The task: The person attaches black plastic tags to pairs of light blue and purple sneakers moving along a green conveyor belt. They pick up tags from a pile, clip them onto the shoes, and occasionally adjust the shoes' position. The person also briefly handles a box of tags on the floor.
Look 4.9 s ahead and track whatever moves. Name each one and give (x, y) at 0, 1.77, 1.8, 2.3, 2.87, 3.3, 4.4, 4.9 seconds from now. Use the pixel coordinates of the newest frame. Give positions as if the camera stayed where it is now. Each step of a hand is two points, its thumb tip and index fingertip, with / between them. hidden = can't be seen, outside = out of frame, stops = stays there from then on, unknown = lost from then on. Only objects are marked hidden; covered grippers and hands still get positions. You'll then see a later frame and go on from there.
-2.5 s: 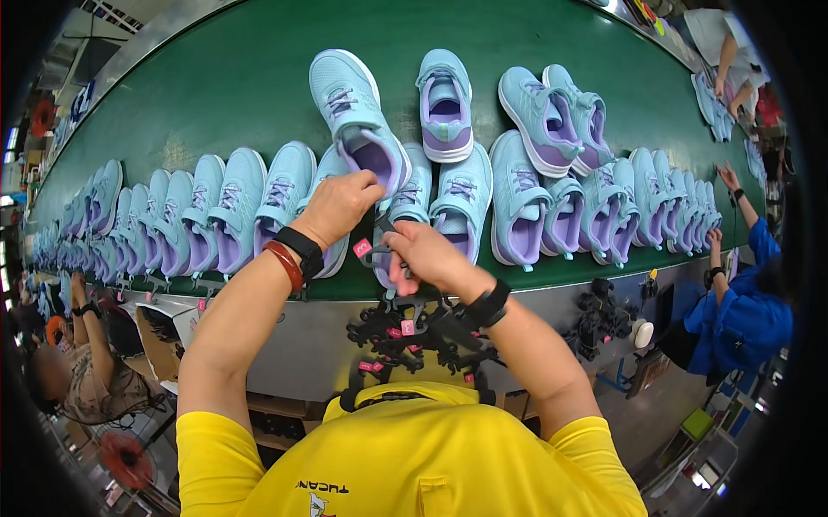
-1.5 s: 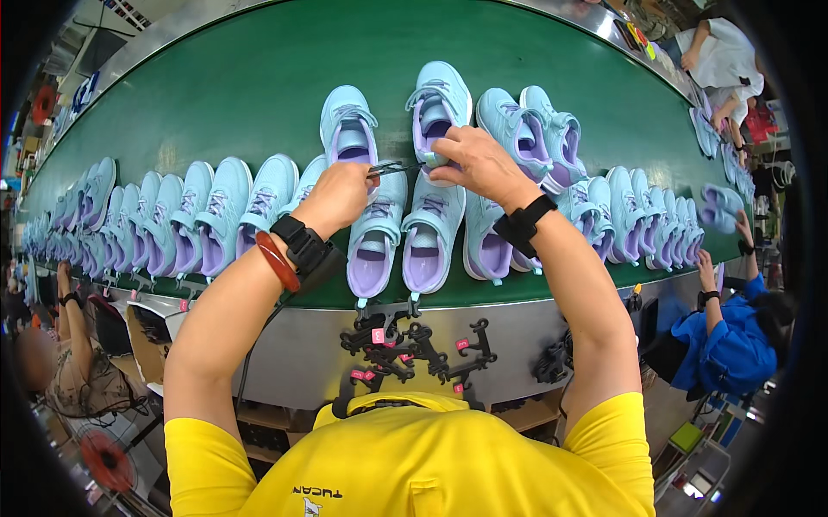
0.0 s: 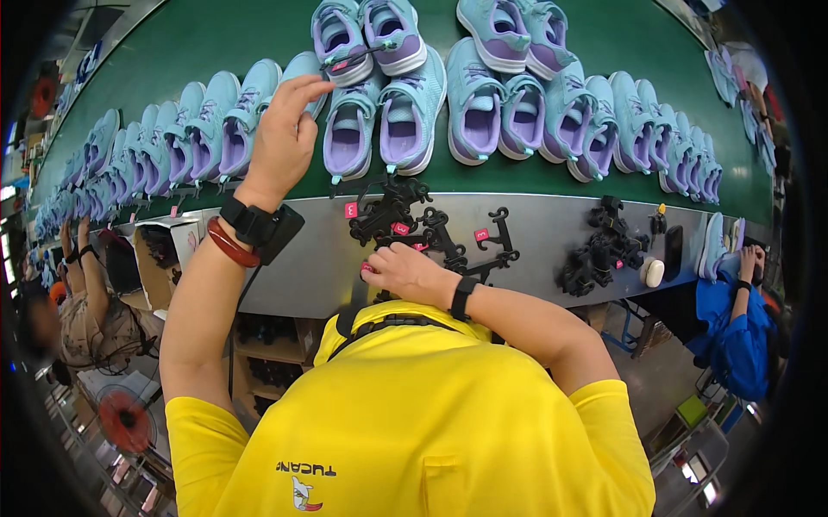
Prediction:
light blue and purple sneaker: (474, 103) (484, 99) (484, 99) (486, 95) (478, 99) (489, 102) (513, 112) (520, 110)
black plastic hanger tag with pink label: (375, 271) (473, 187) (470, 185) (502, 168) (499, 160) (503, 166) (517, 166) (513, 161)
left hand: (302, 117)/(329, 87) (456, 151)/(461, 146) (454, 152)/(461, 146) (464, 170)/(490, 153) (467, 166)/(477, 158) (468, 166)/(482, 156) (480, 168)/(479, 166) (483, 156)/(478, 153)
right hand: (384, 279)/(376, 273) (472, 195)/(465, 184) (471, 193)/(462, 183) (535, 148)/(529, 131) (515, 159)/(518, 151) (512, 159)/(514, 152) (510, 162)/(517, 149) (502, 157)/(509, 146)

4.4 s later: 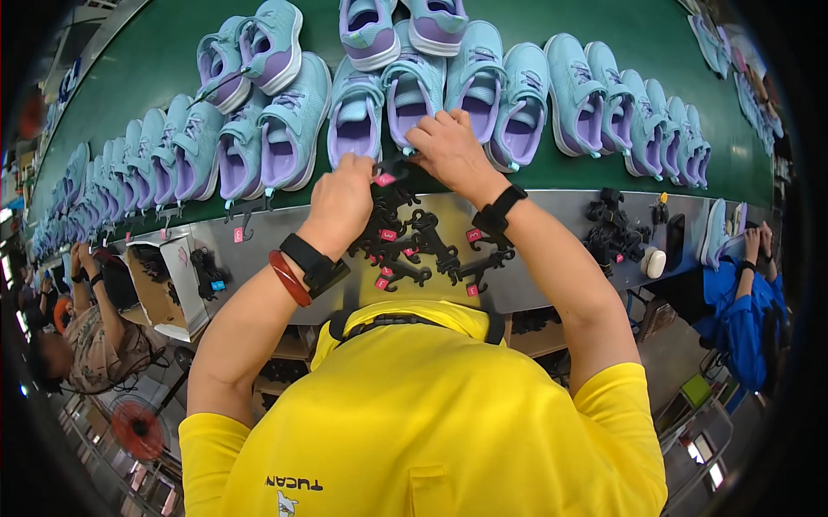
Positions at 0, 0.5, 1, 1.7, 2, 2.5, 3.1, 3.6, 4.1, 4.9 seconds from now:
light blue and purple sneaker: (369, 31) (369, 31) (369, 31) (369, 31) (369, 31) (369, 31) (374, 33) (356, 19) (349, 14) (357, 18)
light blue and purple sneaker: (437, 25) (437, 25) (437, 25) (437, 25) (437, 25) (437, 25) (437, 25) (437, 25) (437, 25) (440, 5)
black plastic hanger tag with pink label: (391, 169) (381, 165) (381, 150) (383, 182) stops
black plastic hanger tag with pink label: hidden hidden hidden hidden hidden hidden (465, 226) (455, 157) (387, 123) (412, 49)
left hand: (361, 173)/(362, 171) (358, 161)/(353, 159) (355, 156)/(364, 144) (379, 234)/(364, 197) (398, 248)/(408, 218) (342, 70)/(350, 41) (367, 77)/(374, 66) (363, 91)/(372, 79) (363, 89)/(373, 73) (386, 57)/(388, 57)
right hand: (410, 159)/(414, 144) (398, 155)/(405, 142) (401, 148)/(405, 135) (437, 220)/(428, 189) (454, 234)/(442, 208) (452, 255)/(440, 231) (458, 256)/(453, 238) (456, 156)/(455, 159) (399, 124)/(388, 134) (452, 55)/(453, 37)

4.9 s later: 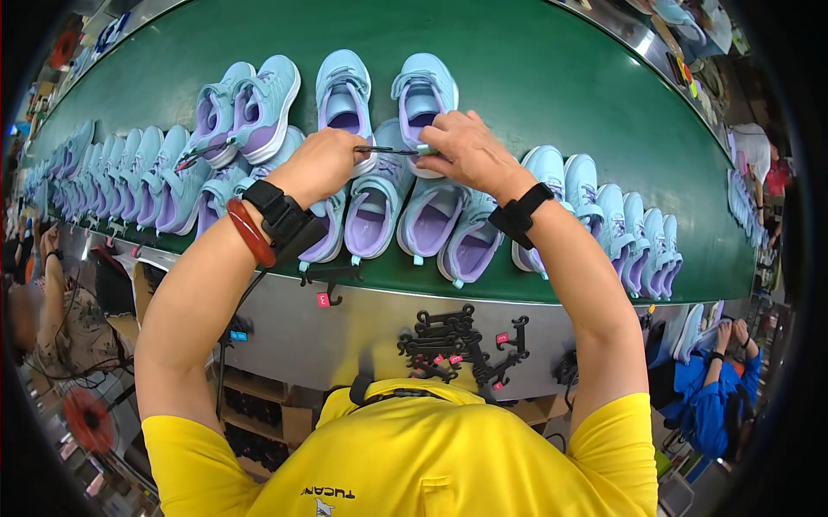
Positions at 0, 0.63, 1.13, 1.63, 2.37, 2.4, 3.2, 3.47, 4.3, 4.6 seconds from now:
light blue and purple sneaker: (344, 106) (363, 110) (365, 116) (375, 111) (372, 119) stops
light blue and purple sneaker: (426, 106) (454, 91) (459, 85) (448, 73) (434, 117) stops
light blue and purple sneaker: (432, 217) (432, 217) (432, 217) (432, 217) (432, 217) (432, 217) (450, 203) (448, 202) (440, 203) (434, 201)
light blue and purple sneaker: (472, 239) (472, 239) (472, 239) (472, 239) (472, 239) (472, 239) (472, 239) (472, 239) (472, 239) (482, 220)
black plastic hanger tag with pink label: (386, 151) (383, 155) (402, 143) (398, 133) (394, 152) stops
black plastic hanger tag with pink label: hidden hidden hidden hidden hidden hidden (498, 351) (482, 311) (435, 304) (446, 287)
left hand: (361, 154)/(364, 153) (363, 148)/(373, 144) (364, 146)/(369, 143) (363, 143)/(381, 134) (394, 251)/(416, 233) (393, 249)/(413, 233) (410, 256)/(425, 245) (408, 255)/(421, 246) (427, 279)/(451, 267) (410, 275)/(442, 257)
right hand: (425, 161)/(430, 143) (429, 149)/(431, 133) (445, 153)/(448, 136) (430, 135)/(429, 116) (480, 347)/(474, 341) (479, 347)/(473, 340) (485, 356)/(491, 350) (472, 317)/(469, 314) (455, 289)/(445, 290) (477, 292)/(479, 278)

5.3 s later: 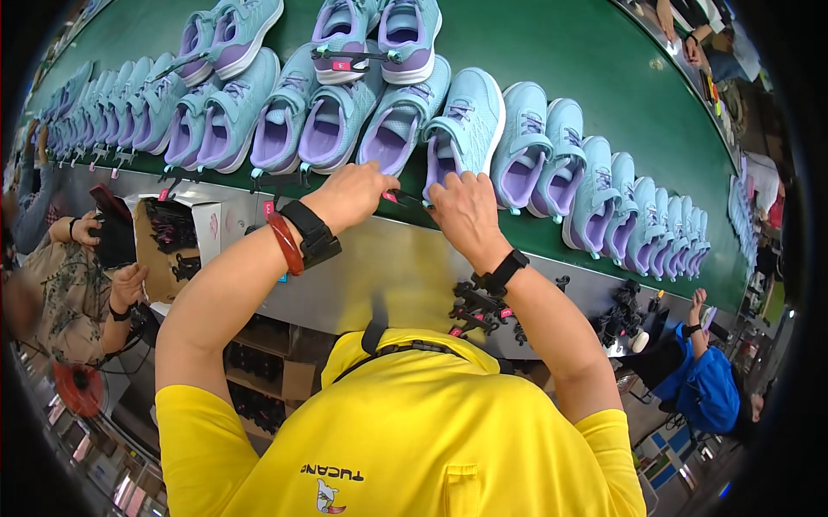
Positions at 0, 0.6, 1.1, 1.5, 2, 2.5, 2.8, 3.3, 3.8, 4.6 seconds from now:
black plastic hanger tag with pink label: hidden hidden (505, 306) (532, 242) (504, 236) (522, 227) (531, 220) (538, 227) (552, 226) (552, 226)
black plastic hanger tag with pink label: hidden hidden hidden hidden hidden hidden hidden hidden (533, 316) (578, 267)
left hand: (367, 195)/(391, 189) (431, 218)/(460, 207) (492, 198)/(501, 192) (488, 198)/(500, 192) (485, 198)/(498, 191) (487, 221)/(518, 205) (488, 214)/(509, 200) (494, 213)/(528, 202) (532, 255)/(566, 249) (561, 241)/(571, 235)
right hand: (434, 207)/(442, 200) (498, 297)/(500, 287) (497, 310)/(504, 299) (522, 245)/(518, 241) (495, 238)/(483, 244) (554, 222)/(556, 197) (543, 219)/(555, 208) (554, 210)/(558, 196) (532, 321)/(537, 310) (579, 278)/(575, 267)

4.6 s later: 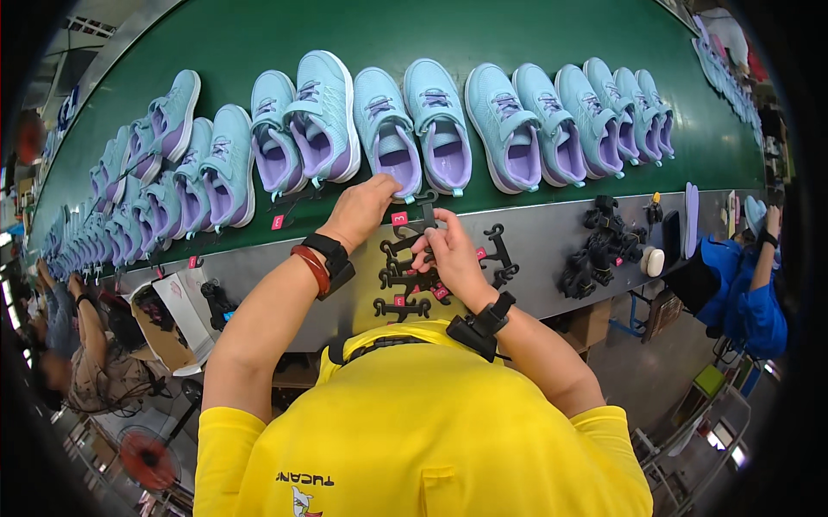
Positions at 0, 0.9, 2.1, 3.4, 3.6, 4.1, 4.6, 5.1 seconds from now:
light blue and purple sneaker: (387, 133) (379, 143) (379, 143) (377, 135) (374, 138) (387, 130) (410, 127) (410, 127)
light blue and purple sneaker: (439, 127) (439, 127) (439, 127) (436, 119) (436, 117) (443, 110) (467, 116) (467, 116)
black plastic hanger tag with pink label: (426, 220) (429, 232) (424, 221) (423, 203) (424, 203) (441, 206) stops
left hand: (388, 200)/(397, 188) (262, 275)/(233, 257) (276, 329)/(273, 308) (397, 212)/(413, 192) (394, 214)/(404, 201) (399, 215)/(424, 188) (470, 253)/(489, 237) (494, 185)/(511, 166)
right hand: (428, 232)/(425, 221) (443, 232)/(432, 227) (439, 223)/(430, 224) (458, 195)/(464, 179) (457, 197)/(467, 176) (466, 177)/(461, 160) (476, 303)/(474, 288) (477, 294)/(476, 290)

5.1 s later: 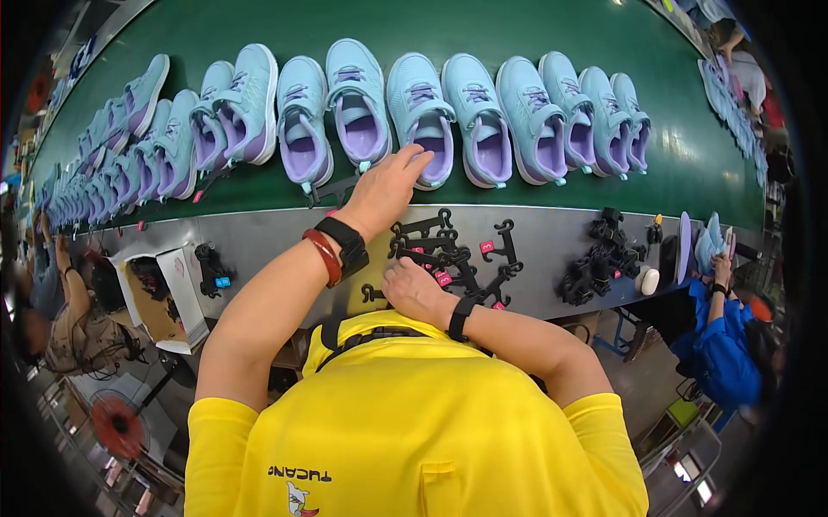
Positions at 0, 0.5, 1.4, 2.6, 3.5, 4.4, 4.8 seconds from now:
light blue and purple sneaker: (420, 119) (417, 118) (418, 117) (360, 108) (415, 98) stops
light blue and purple sneaker: (476, 119) (476, 119) (476, 117) (422, 102) (462, 107) stops
black plastic hanger tag with pink label: (386, 291) (442, 214) (454, 200) (439, 184) (458, 178) stops
black plastic hanger tag with pink label: hidden hidden hidden hidden (477, 261) (535, 212) (538, 196)
left hand: (405, 179)/(426, 160) (411, 191)/(421, 177) (417, 206)/(448, 184) (405, 180)/(423, 170) (446, 225)/(477, 205) (515, 184)/(530, 170) (516, 196)/(530, 180)
right hand: (392, 291)/(394, 287) (438, 227)/(436, 231) (496, 191)/(493, 177) (471, 165)/(471, 163) (482, 259)/(484, 256) (548, 209)/(536, 204) (572, 173)/(571, 158)

